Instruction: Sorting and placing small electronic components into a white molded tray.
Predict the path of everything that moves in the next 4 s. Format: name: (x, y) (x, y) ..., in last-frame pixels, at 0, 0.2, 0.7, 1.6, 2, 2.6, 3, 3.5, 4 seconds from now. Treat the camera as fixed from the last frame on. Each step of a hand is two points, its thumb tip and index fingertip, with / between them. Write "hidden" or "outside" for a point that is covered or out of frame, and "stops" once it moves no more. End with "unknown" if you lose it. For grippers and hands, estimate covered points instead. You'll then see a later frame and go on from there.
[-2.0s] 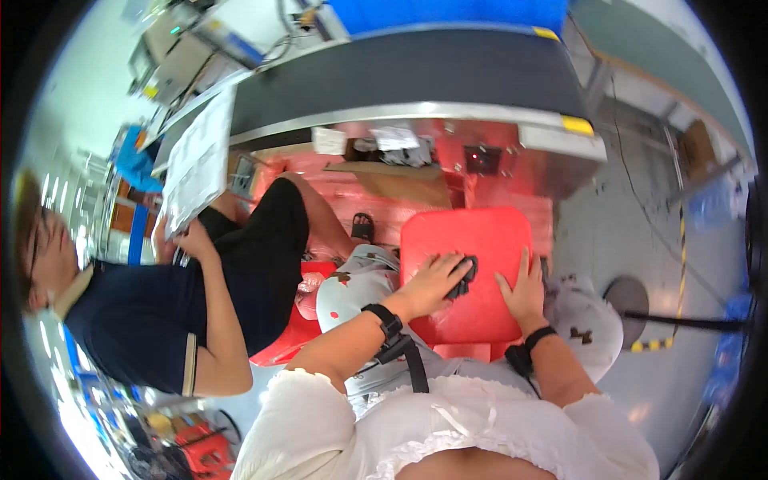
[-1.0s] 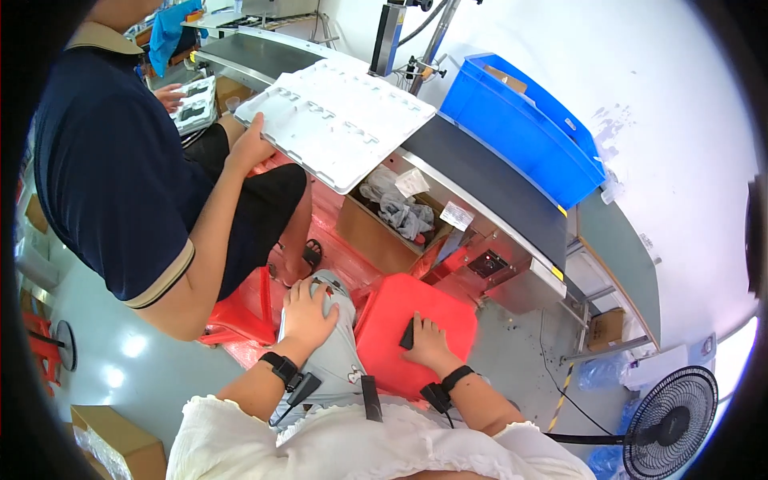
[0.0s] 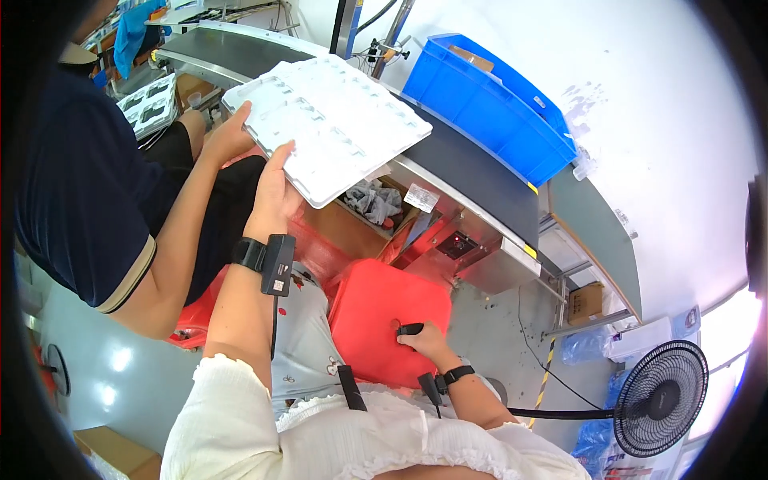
stack of black L-shaped batteries: (410, 329) (423, 340) (467, 362) (468, 333) (457, 303) (412, 317) (428, 263) (508, 272) (506, 284)
white molded tray with label: (326, 125) (355, 146) (398, 237) (407, 259) (407, 281) (427, 314) (448, 339) (442, 350) (450, 350)
black L-shaped battery: hidden hidden hidden hidden hidden (396, 325) (428, 360) stops
left hand: (283, 138)/(300, 130) (317, 179)/(324, 166) (370, 312)/(381, 288) (414, 348)/(421, 322) (401, 351)/(410, 320) (366, 372)/(390, 330) (372, 387)/(403, 347) (345, 377)/(377, 341) (340, 377)/(375, 338)
right hand: (400, 339)/(420, 329) (413, 337)/(423, 337) (480, 361)/(461, 349) (493, 322)/(458, 316) (446, 315)/(451, 288) (429, 347)/(402, 282) (433, 296)/(428, 228) (501, 304)/(510, 240) (500, 316)/(509, 254)

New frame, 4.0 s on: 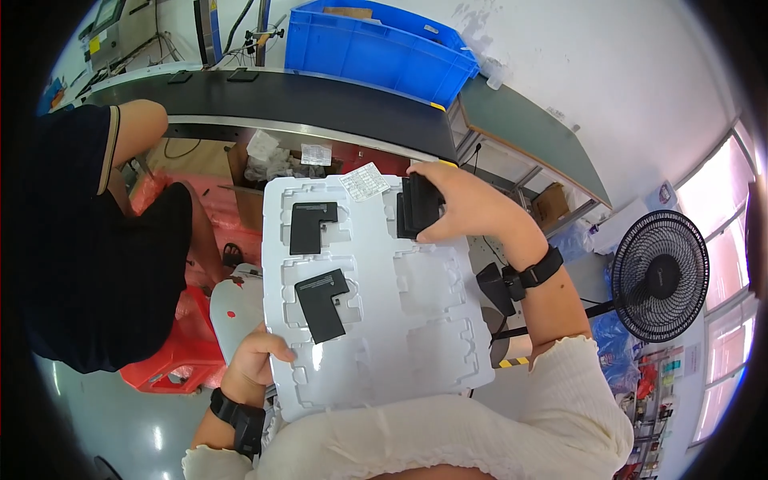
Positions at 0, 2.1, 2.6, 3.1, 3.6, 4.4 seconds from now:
white molded tray with label: (374, 292) (535, 135) (514, 122) (498, 109) stops
left hand: (287, 356)/(310, 307) (267, 255)/(263, 249) (282, 99)/(283, 100) (268, 87)/(274, 86) (244, 223)/(234, 209) (264, 284)/(250, 278)
right hand: (426, 240)/(414, 175) (559, 190)/(562, 183) (514, 138)/(519, 137) (496, 127)/(499, 140) (442, 291)/(443, 293) (300, 218)/(288, 193)

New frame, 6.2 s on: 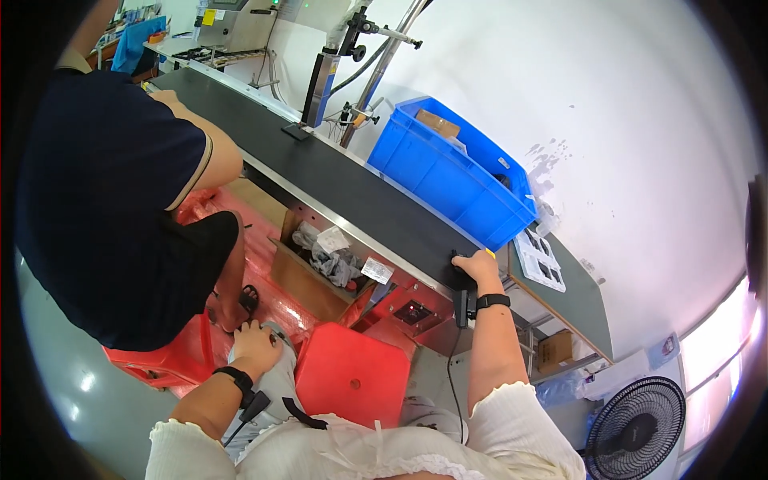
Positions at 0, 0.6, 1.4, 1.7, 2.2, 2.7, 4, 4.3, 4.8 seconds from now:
small stack of black batteries: (458, 263) (496, 288) (425, 202) (404, 198) (431, 224) (434, 216) (403, 190) (397, 194) (443, 224)
right hand: (455, 262)/(471, 264) (489, 283)/(499, 296) (417, 190)/(431, 201) (402, 194)/(417, 201) (428, 218)/(442, 222) (431, 216)/(446, 219) (397, 185)/(412, 191) (392, 196)/(408, 198) (440, 233)/(452, 233)

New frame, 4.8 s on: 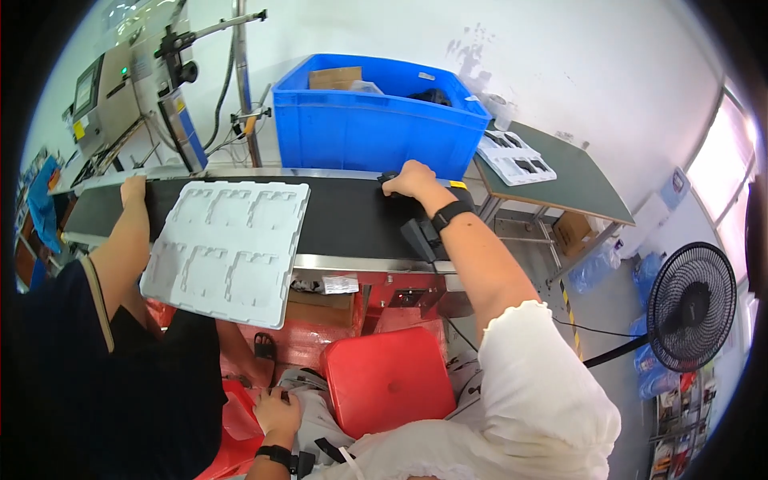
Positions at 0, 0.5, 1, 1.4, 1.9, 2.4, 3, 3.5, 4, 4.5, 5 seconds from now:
small stack of black batteries: (389, 181) (491, 187) (491, 184) (499, 177) stops
white molded tray: (228, 250) (228, 250) (228, 250) (344, 260) (364, 280) (369, 367) (388, 379) stops
black L-shaped battery: hidden (183, 167) (183, 167) (183, 167) (183, 167) (183, 167) (183, 167) (406, 186) (446, 179) (415, 338) (405, 337)
black L-shaped battery: hidden hidden hidden hidden (173, 230) (173, 230) (173, 230) (173, 230) (357, 186) (353, 217) (359, 345)
left hand: (292, 396)/(281, 391) (285, 394)/(273, 389) (273, 393)/(263, 386) (284, 387)/(273, 382) (283, 388)/(272, 385) (270, 409)/(252, 399) (354, 421)/(350, 400) (286, 205)/(291, 189) (334, 179)/(357, 173) (354, 205)/(350, 189) (359, 334)/(355, 328)
right hand: (391, 192)/(405, 183) (484, 182)/(496, 183) (487, 169)/(516, 175) (408, 212)/(415, 175) (440, 312)/(459, 296) (439, 395)/(441, 384) (443, 362)/(457, 360) (417, 178)/(432, 185) (442, 178)/(449, 170) (416, 341)/(408, 325) (413, 334)/(401, 318)

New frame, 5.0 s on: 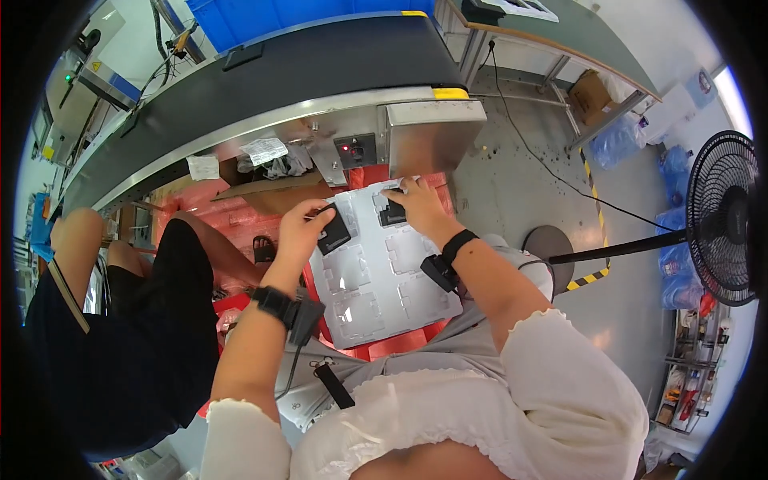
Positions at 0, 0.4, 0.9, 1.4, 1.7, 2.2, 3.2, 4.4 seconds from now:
black L-shaped battery: (242, 55) (242, 55) (242, 55) (416, 28) (419, 75) (403, 256) (409, 250) (410, 251)
black L-shaped battery: (128, 125) (128, 125) (128, 125) (221, 72) (257, 59) (249, 104) (353, 268) (347, 270)
black L-shaped battery: hidden hidden (138, 114) (138, 114) (138, 114) (138, 114) (138, 114) (408, 24)
left hand: (332, 215)/(328, 208) (345, 236)/(338, 214) (352, 265)/(347, 241) (223, 62)/(228, 50) (243, 65)/(261, 47) (249, 93)/(248, 74) (360, 292)/(356, 271) (268, 38)/(274, 23)
right hand: (406, 206)/(388, 189) (405, 244)/(394, 219) (375, 177)/(353, 142) (416, 29)/(441, 25) (415, 76)/(403, 60) (407, 267)/(392, 244) (422, 258)/(406, 237) (412, 14)/(427, 10)

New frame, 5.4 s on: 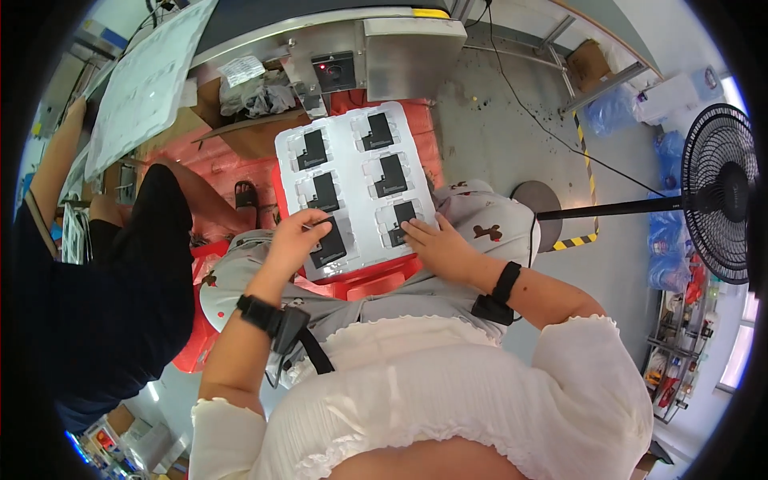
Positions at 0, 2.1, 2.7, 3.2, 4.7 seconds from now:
black L-shaped battery: (402, 223) (380, 261) (380, 261) hidden hidden
black L-shaped battery: (328, 242) (345, 231) (349, 231) hidden hidden
white molded tray: (146, 84) (297, 57) (357, 49) (413, 252) (373, 200)
black L-shaped battery: hidden (120, 67) (120, 67) (120, 67) outside
left hand: (327, 226)/(327, 218) (335, 260)/(326, 245) (345, 255)/(336, 241) (314, 291)/(396, 222) (306, 200)/(296, 197)
right hand: (425, 254)/(409, 237) (333, 172)/(323, 125) (413, 179)/(417, 130) (518, 379)/(527, 354) outside

